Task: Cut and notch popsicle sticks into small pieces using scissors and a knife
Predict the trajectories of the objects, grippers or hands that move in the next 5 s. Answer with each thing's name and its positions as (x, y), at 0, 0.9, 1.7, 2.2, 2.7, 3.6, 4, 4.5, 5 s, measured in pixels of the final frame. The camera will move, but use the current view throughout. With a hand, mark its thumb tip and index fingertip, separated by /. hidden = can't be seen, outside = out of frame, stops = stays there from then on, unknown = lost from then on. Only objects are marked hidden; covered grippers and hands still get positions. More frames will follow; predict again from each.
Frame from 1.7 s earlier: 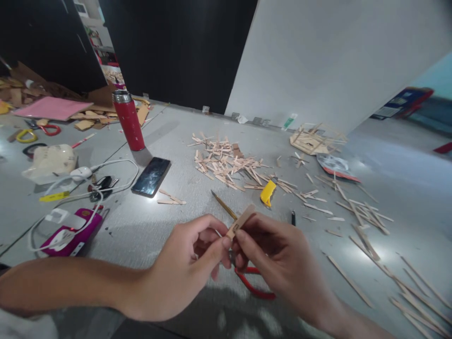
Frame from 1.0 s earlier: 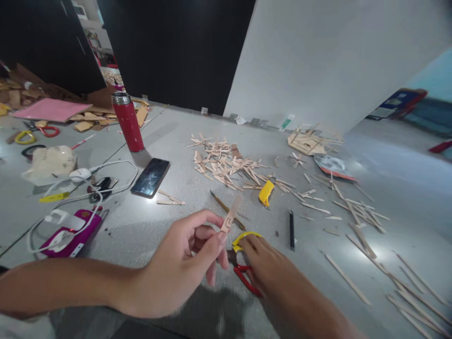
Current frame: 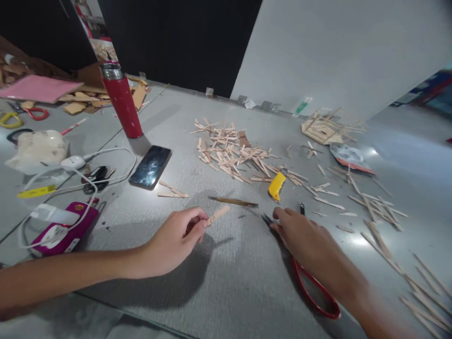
marked wooden popsicle stick: (216, 216) (218, 214) (218, 217) (217, 211) (228, 217) (266, 250) (267, 257) (268, 263) (267, 262)
scissors with red and yellow handles: (292, 250) (297, 254) (297, 254) (297, 254) (293, 263) (279, 297) (276, 299) (277, 303) (274, 300)
slim metal craft knife: (235, 202) (249, 225) (243, 222) stops
left hand: (207, 222)/(206, 235) (212, 219)/(209, 233) (215, 224)/(210, 237) (211, 221)/(208, 231) (218, 225)/(216, 238) (252, 251)/(249, 275) (254, 261)/(252, 284) (262, 266)/(260, 291) (259, 266)/(257, 292)
right hand: (273, 222)/(274, 230) (248, 229)/(243, 230) (241, 230)/(233, 224) (270, 236)/(260, 228) unknown

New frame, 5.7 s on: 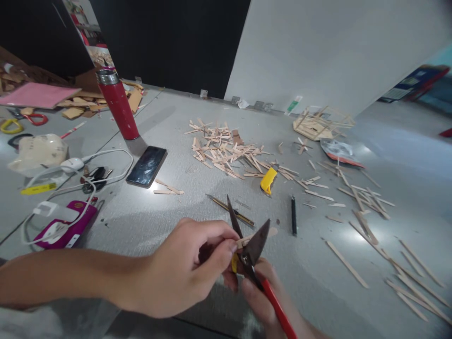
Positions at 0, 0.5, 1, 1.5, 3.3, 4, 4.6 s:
marked wooden popsicle stick: (246, 241) (246, 242) (245, 242) (244, 241) (242, 204) (232, 231) (228, 225)
scissors with red and yellow handles: (252, 271) (251, 271) (251, 271) (250, 270) (233, 239) (231, 249) (231, 249)
left hand: (238, 244)/(239, 267) (233, 243)/(229, 267) (235, 243)/(231, 271) (235, 242)/(231, 270) (225, 213)/(231, 227) (234, 240)/(224, 260) (230, 231)/(208, 260)
right hand: (237, 285)/(232, 288) (234, 276)/(230, 289) (239, 279)/(229, 290) (234, 278)/(226, 287) (248, 231)/(239, 229) (264, 234)/(236, 221) (250, 243)/(234, 226)

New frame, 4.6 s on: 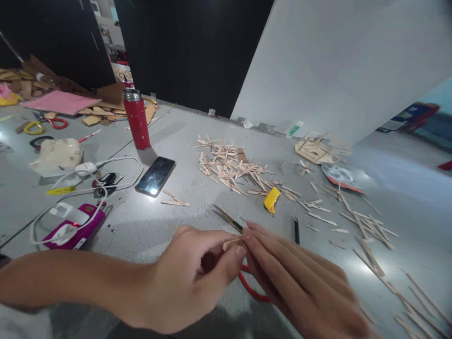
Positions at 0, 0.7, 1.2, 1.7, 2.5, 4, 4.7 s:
marked wooden popsicle stick: (239, 241) (239, 243) (241, 244) (245, 242) (238, 230) (239, 231) (240, 244)
left hand: (242, 247)/(219, 274) (234, 241)/(220, 286) (237, 240)/(221, 284) (234, 222)/(223, 260) (236, 227)/(215, 270) (239, 228)/(244, 236) (235, 243)/(232, 270)
right hand: (260, 261)/(245, 243) (254, 262)/(242, 247) (255, 256)/(243, 251) (264, 236)/(273, 260) (254, 244)/(239, 234) (252, 241)/(247, 251) (239, 249)/(240, 260)

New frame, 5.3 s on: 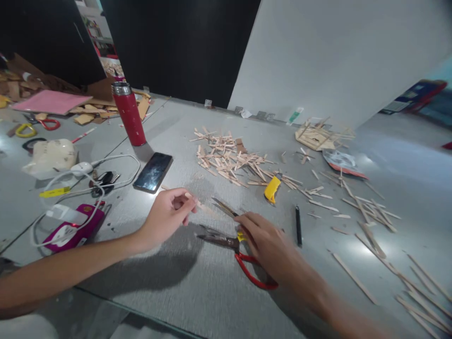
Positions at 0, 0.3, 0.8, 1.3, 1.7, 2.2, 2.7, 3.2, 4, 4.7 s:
marked wooden popsicle stick: (202, 206) (199, 217) (203, 217) (203, 211) (205, 211) (205, 209) (205, 210) (205, 210) (217, 212) (216, 222)
slim metal craft knife: (234, 215) (233, 210) (244, 203) (216, 229) (215, 228) (214, 225) (215, 225) (215, 226) (234, 206) (234, 216)
left hand: (200, 199)/(197, 208) (195, 209)/(193, 219) (195, 214)/(192, 223) (196, 213)/(196, 225) (196, 214)/(197, 224) (198, 215)/(196, 226) (198, 214)/(193, 226) (198, 214)/(193, 226) (197, 223)/(211, 217) (209, 227)/(214, 231)
right hand: (242, 224)/(233, 223) (233, 207)/(229, 209) (237, 205)/(233, 205) (220, 234)/(211, 221) (220, 233)/(209, 220) (227, 237)/(209, 219) (216, 226)/(202, 215) (225, 238)/(206, 220) (224, 214)/(222, 207) (217, 227)/(221, 220)

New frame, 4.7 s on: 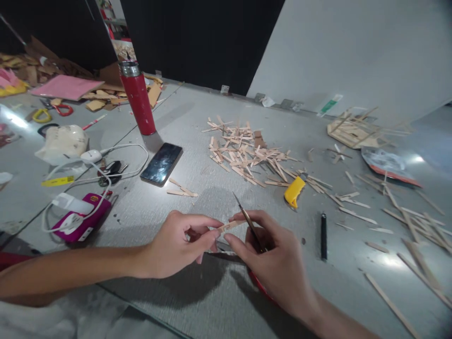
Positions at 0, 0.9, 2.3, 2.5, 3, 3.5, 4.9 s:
marked wooden popsicle stick: (227, 226) (227, 224) (225, 220) (224, 222) (210, 206) (217, 201) (217, 211)
slim metal craft knife: (250, 223) (243, 227) (245, 222) (244, 221) (243, 219) (233, 226) (225, 231)
left hand: (219, 232)/(224, 235) (222, 230)/(224, 233) (223, 220)/(220, 227) (225, 223)/(222, 225) (221, 215)/(213, 223) (210, 214)/(211, 213) (209, 215)/(209, 224)
right hand: (228, 233)/(232, 225) (235, 225)/(229, 221) (237, 219)/(233, 221) (230, 220)/(230, 232) (227, 223)/(227, 229) (236, 233)/(227, 220) (223, 227)/(215, 227)

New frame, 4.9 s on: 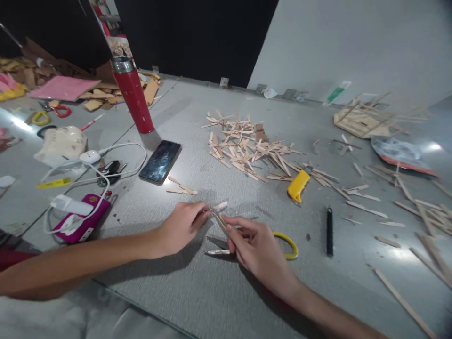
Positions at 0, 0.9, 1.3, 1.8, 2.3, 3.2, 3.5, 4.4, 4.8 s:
slim metal craft knife: (225, 229) (225, 228) (221, 227) (222, 228) (221, 227) (221, 228) (221, 227) (235, 230) (233, 230)
right hand: (223, 225)/(215, 225) (222, 225)/(216, 224) (216, 222)/(212, 222) (216, 223)/(212, 223) (214, 220)/(211, 222) (214, 217)/(212, 222) (216, 219)/(213, 223) (235, 238)/(226, 226) (232, 229)/(223, 222)

